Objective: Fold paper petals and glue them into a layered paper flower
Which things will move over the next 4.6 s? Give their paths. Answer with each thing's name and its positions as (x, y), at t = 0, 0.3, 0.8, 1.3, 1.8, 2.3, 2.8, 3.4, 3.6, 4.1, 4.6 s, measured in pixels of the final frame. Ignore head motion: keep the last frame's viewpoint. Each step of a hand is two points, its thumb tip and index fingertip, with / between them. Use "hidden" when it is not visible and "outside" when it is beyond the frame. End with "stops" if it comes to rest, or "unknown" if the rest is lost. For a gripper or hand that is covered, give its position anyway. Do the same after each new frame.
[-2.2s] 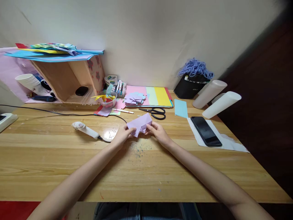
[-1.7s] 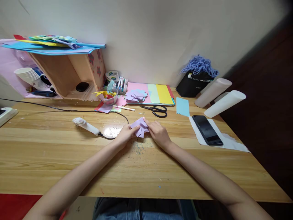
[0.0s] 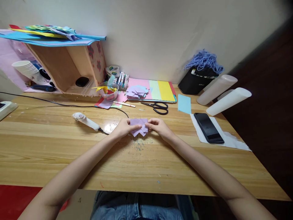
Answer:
folded purple paper petal: (139, 126) (139, 127) (140, 127) (141, 128) (141, 128) (141, 128) (141, 127) (140, 130) (140, 129) (129, 124) (31, 110)
left hand: (142, 126)/(141, 127) (142, 126)/(142, 127) (143, 125)/(144, 125) (144, 126)/(144, 127) (145, 127)/(143, 129) (144, 127)/(143, 129) (143, 126)/(143, 127) (144, 130)/(140, 134) (143, 130)/(140, 132) (120, 122)/(126, 115) (6, 110)/(14, 112)
right hand: (145, 124)/(147, 127) (145, 125)/(148, 129) (146, 123)/(150, 128) (146, 125)/(147, 124) (146, 123)/(148, 125) (145, 125)/(146, 120) (142, 130)/(141, 129) (144, 126)/(144, 134) (145, 124)/(145, 134) (139, 123)/(136, 133) (85, 131)/(86, 125)

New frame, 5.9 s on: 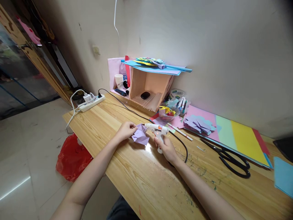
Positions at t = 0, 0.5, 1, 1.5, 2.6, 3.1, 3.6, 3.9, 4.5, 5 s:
folded purple paper petal: (140, 135) (140, 135) (138, 136) (138, 134) (139, 125) (184, 135) (191, 147) (190, 148) (187, 151) (188, 160)
white hot glue gun: (158, 131) (158, 131) (158, 132) (157, 132) (156, 129) (145, 128) stops
left hand: (138, 129)/(138, 131) (138, 128)/(138, 131) (137, 128)/(137, 130) (136, 127)/(135, 129) (134, 119)/(135, 119) (174, 126)/(178, 120) (184, 141)/(188, 138) (185, 142)/(183, 142) (187, 144)/(179, 139) (190, 153)/(187, 146)
right hand: (155, 137)/(155, 144) (154, 137)/(154, 141) (155, 137)/(152, 138) (155, 137)/(152, 139) (151, 134)/(149, 135) unknown

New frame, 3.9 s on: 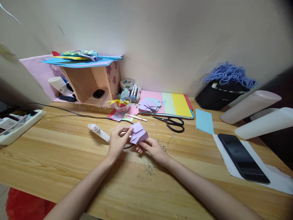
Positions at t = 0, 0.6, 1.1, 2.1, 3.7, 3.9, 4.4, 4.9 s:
folded purple paper petal: (138, 133) (138, 136) (140, 144) (137, 136) (72, 144) (79, 142) (86, 146) (88, 147)
white hot glue gun: (99, 132) (99, 132) (99, 132) (99, 132) (99, 132) (99, 132) (96, 135) (93, 137)
left hand: (133, 129)/(133, 130) (135, 131)/(132, 128) (139, 138)/(137, 132) (133, 134)/(131, 130) (71, 138)/(74, 136) (76, 138)/(78, 137) (79, 141)/(81, 143) (80, 141)/(84, 141)
right hand: (139, 142)/(137, 145) (138, 147)/(135, 146) (143, 141)/(142, 139) (142, 145)/(139, 137) (108, 174)/(100, 159) (101, 145)/(105, 131) (97, 143)/(98, 140) (94, 146)/(99, 150)

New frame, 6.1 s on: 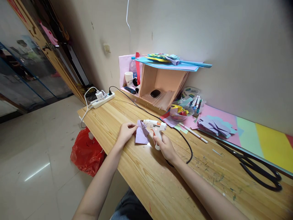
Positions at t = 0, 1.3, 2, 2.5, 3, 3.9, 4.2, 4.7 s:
folded purple paper petal: (141, 133) (141, 132) (172, 132) (208, 150) (219, 156) (204, 152) (203, 152) (200, 151)
white hot glue gun: (156, 128) (156, 128) (151, 124) (148, 121) stops
left hand: (139, 126)/(139, 127) (138, 125)/(138, 126) (164, 122)/(163, 121) (210, 140)/(205, 141) (214, 154)/(209, 157) (204, 150)/(201, 151) (203, 149)/(201, 152) (200, 148)/(196, 148)

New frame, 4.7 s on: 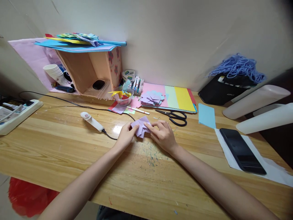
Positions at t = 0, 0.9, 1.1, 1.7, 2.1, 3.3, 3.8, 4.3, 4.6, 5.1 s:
folded purple paper petal: (141, 127) (144, 133) (145, 133) (147, 137) (145, 135) (144, 132) (144, 130) (145, 132) (145, 129) (143, 132)
left hand: (139, 125)/(139, 126) (146, 135)/(142, 134) (146, 136)/(142, 134) (149, 139)/(145, 134) (146, 138)/(143, 130) (145, 132)/(143, 134) (144, 130)/(142, 131) (136, 132)/(145, 131) (139, 128)/(144, 123) (145, 131)/(143, 129)
right hand: (150, 131)/(144, 123) (148, 129)/(150, 133) (148, 128)/(151, 133) (146, 134)/(147, 132) (149, 128)/(150, 131) (147, 132)/(147, 132) (154, 123)/(151, 124) (155, 123)/(149, 120) (151, 128)/(148, 121) (153, 124)/(151, 126)

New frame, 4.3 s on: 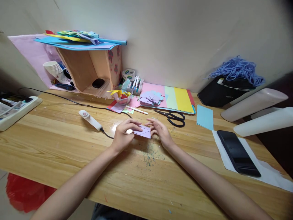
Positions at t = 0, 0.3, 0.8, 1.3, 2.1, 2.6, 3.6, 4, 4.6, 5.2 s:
folded purple paper petal: (143, 131) (143, 129) (141, 131) (138, 126) (136, 125) (141, 129) (141, 138) (141, 139) (140, 140) (139, 142)
folded purple paper petal: (151, 100) (151, 100) (151, 100) (148, 99) (152, 125) (154, 128) (153, 132) (153, 134) (152, 135) (151, 137)
left hand: (134, 132)/(143, 131) (137, 127)/(141, 122) (143, 130)/(141, 129) (138, 124)/(137, 126) (137, 124)/(138, 125) (141, 128)/(142, 128) (144, 131)/(145, 132) (144, 133)/(145, 133) (144, 136)/(143, 134) (145, 138)/(143, 135)
right hand: (153, 123)/(147, 120) (149, 128)/(147, 121) (151, 124)/(149, 126) (152, 100)/(156, 95) (155, 125)/(155, 123) (154, 127)/(155, 126) (154, 130)/(155, 129) (153, 132)/(154, 131) (152, 134)/(153, 132) (152, 136)/(152, 134)

